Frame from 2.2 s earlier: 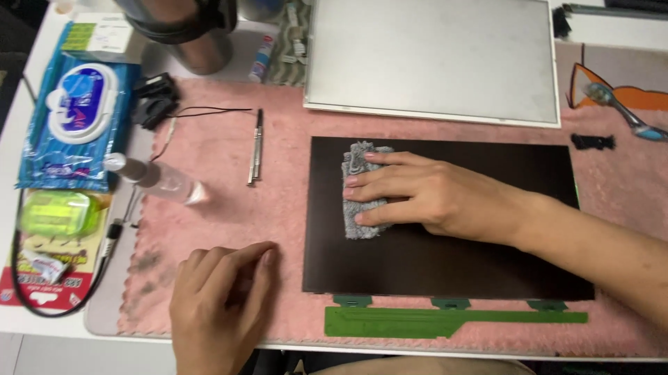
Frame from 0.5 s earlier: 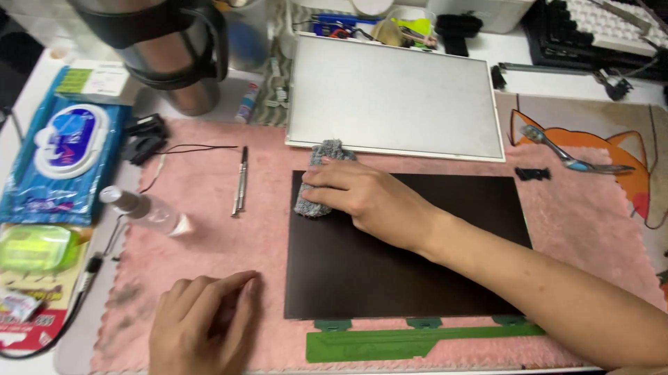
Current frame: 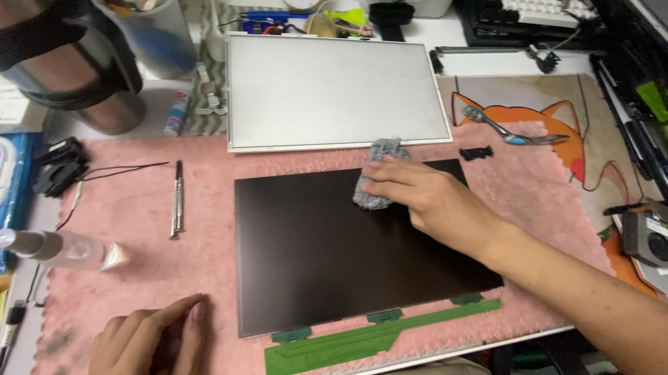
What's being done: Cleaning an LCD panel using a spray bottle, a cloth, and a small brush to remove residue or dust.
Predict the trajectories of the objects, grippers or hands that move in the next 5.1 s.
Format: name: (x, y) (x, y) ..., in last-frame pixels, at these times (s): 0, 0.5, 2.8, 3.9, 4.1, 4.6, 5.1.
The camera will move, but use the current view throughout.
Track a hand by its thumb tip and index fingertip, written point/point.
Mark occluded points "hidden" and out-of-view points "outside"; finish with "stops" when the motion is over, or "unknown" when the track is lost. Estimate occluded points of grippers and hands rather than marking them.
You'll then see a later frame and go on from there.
gray cleaning cloth: (380, 174) (467, 174) (528, 38) (493, 107) (416, 152) (243, 218) (262, 232)
right hand: (418, 198)/(364, 185) (490, 194)/(447, 182) outside/(524, 16) (471, 78)/(477, 90) (396, 116)/(404, 105) (212, 190)/(229, 172) (257, 184)/(254, 191)

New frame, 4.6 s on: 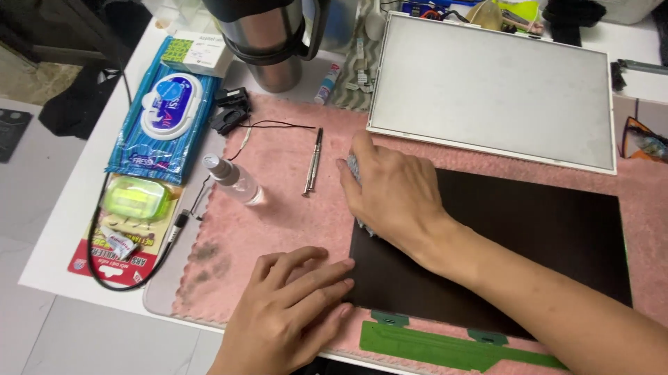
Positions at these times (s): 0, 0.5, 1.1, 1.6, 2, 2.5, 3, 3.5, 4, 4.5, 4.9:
gray cleaning cloth: (361, 198) (369, 215) (477, 215) (602, 241) (370, 231) (452, 249) (617, 291) (336, 282) (536, 291) outside outside
black LCD panel with green circuit board: (491, 250) (491, 250) (491, 250) (491, 250) (491, 250) (491, 250) (491, 250) (491, 250) (491, 250) (494, 264) (486, 254)
left hand: (352, 303)/(350, 285) (348, 305)/(347, 289) (343, 307)/(345, 296) (342, 310)/(341, 304) (340, 313)/(339, 299) (337, 305)/(335, 300) (340, 320)/(338, 308) (334, 314)/(323, 315) (324, 310)/(317, 309) outside/(478, 371) outside/(487, 350)
right hand: (343, 165)/(360, 152) (378, 169)/(373, 174) (491, 174)/(500, 179) (619, 197)/(610, 183) (378, 181)/(378, 179) (473, 214)/(475, 207) (630, 220)/(637, 172) (354, 248)/(345, 232) (575, 268)/(577, 272) outside (652, 293)/(601, 264)

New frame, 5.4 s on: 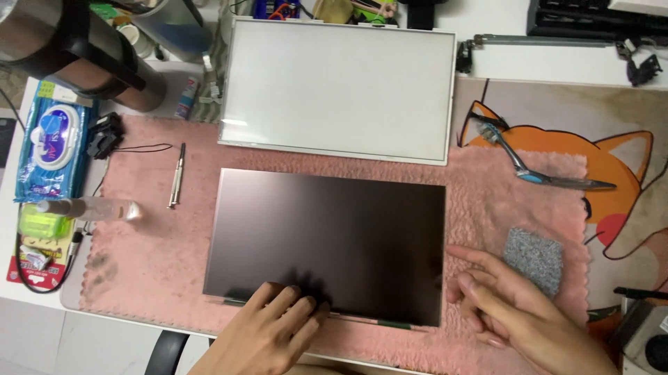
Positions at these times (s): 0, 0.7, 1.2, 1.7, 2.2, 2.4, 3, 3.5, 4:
black LCD panel with green circuit board: (329, 246) (344, 244) (296, 220) (363, 177) (387, 182) (395, 207) (329, 241) (324, 243) (320, 249)
left hand: (310, 325)/(320, 310) (301, 336)/(288, 343) (268, 228)/(279, 227) (184, 109)/(162, 119) (290, 254)/(298, 230) (318, 274)/(316, 259) (299, 322)/(262, 353) (286, 318)/(258, 347) (294, 312)/(294, 313)
right hand: (465, 283)/(440, 253) (523, 252)/(499, 243) (388, 244)/(382, 255) (435, 244)/(427, 210) (471, 126)/(457, 118) (422, 116)/(417, 112) (300, 156)/(303, 161) (301, 162)/(307, 163) (264, 180)/(269, 174)

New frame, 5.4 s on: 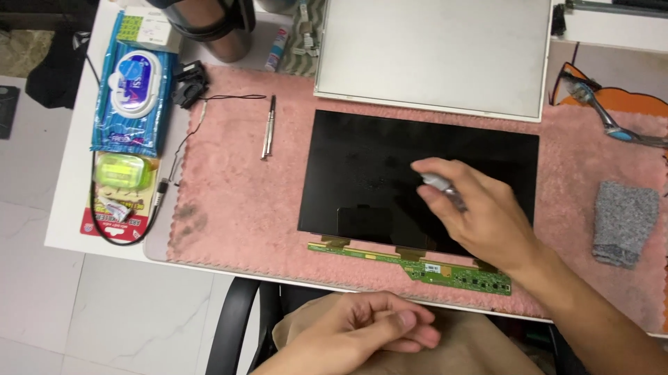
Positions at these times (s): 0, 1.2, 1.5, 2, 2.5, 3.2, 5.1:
gray cleaning cloth: (624, 224) (624, 224) (624, 224) (624, 224) (624, 224) (631, 211) hidden
small clear spray bottle: (447, 193) (286, 178) (226, 172) (220, 134) (222, 127) stops
blue and gray toothbrush: (617, 132) (617, 132) (617, 132) (617, 132) (617, 132) (617, 132) (528, 141)
left hand: (413, 318)/(434, 321) outside outside (346, 353)/(351, 347) (324, 266)/(332, 262) (316, 198)/(317, 178) (310, 191)/(311, 173)
right hand: (424, 197)/(417, 167) (351, 270)/(332, 249) (192, 204)/(176, 141) (192, 152)/(185, 125) (621, 187)/(643, 153) (598, 201)/(609, 184) (519, 139)/(518, 127)

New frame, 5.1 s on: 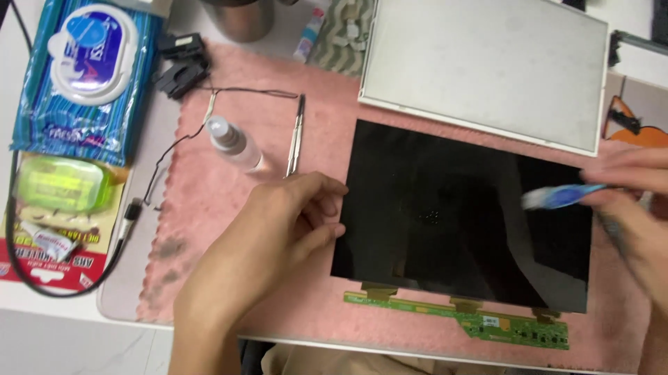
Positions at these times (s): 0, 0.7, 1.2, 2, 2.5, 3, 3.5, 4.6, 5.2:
blue and gray toothbrush: (605, 190) (511, 174) (465, 139) (402, 183) (424, 161) (393, 160) (400, 127) (395, 87) (413, 70)
left hand: (342, 235)/(345, 211) (335, 229)/(342, 204) (342, 167)/(337, 164) (312, 172)/(336, 149) (302, 186)/(338, 152) (311, 191)/(345, 151) (293, 193)/(350, 152) (299, 188)/(338, 159) (314, 179)/(322, 186)
right hand: (589, 185)/(591, 171) (433, 236)/(446, 208) (389, 198)/(404, 179) (332, 257)/(350, 240) (349, 235)/(368, 215) (345, 225)/(365, 203) (351, 191)/(368, 173) (350, 159)/(368, 136) (360, 139)/(380, 124)

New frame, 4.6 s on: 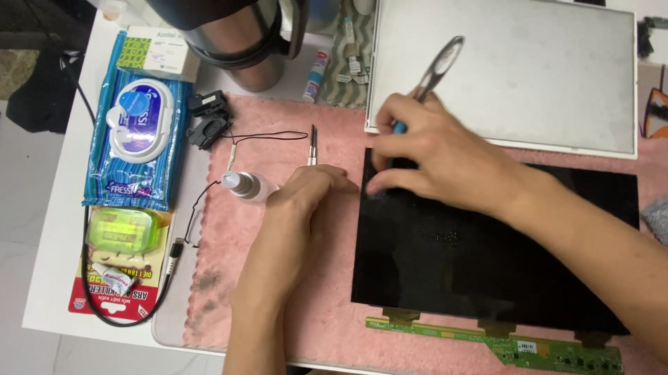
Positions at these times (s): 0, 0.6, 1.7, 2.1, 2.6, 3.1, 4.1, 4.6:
blue and gray toothbrush: (407, 117) (422, 99) (462, 123) (459, 149) (449, 192) (423, 204) (457, 194) (480, 180)
left hand: (321, 222)/(355, 193) (334, 213)/(341, 221) (325, 215)/(353, 218) stops
right hand: (368, 190)/(384, 167) (376, 170)/(395, 153) (408, 197)/(426, 179) (405, 221)/(426, 206) (408, 266)/(425, 246) (389, 289)/(406, 265) (427, 283)/(446, 260) (446, 269)/(463, 245)

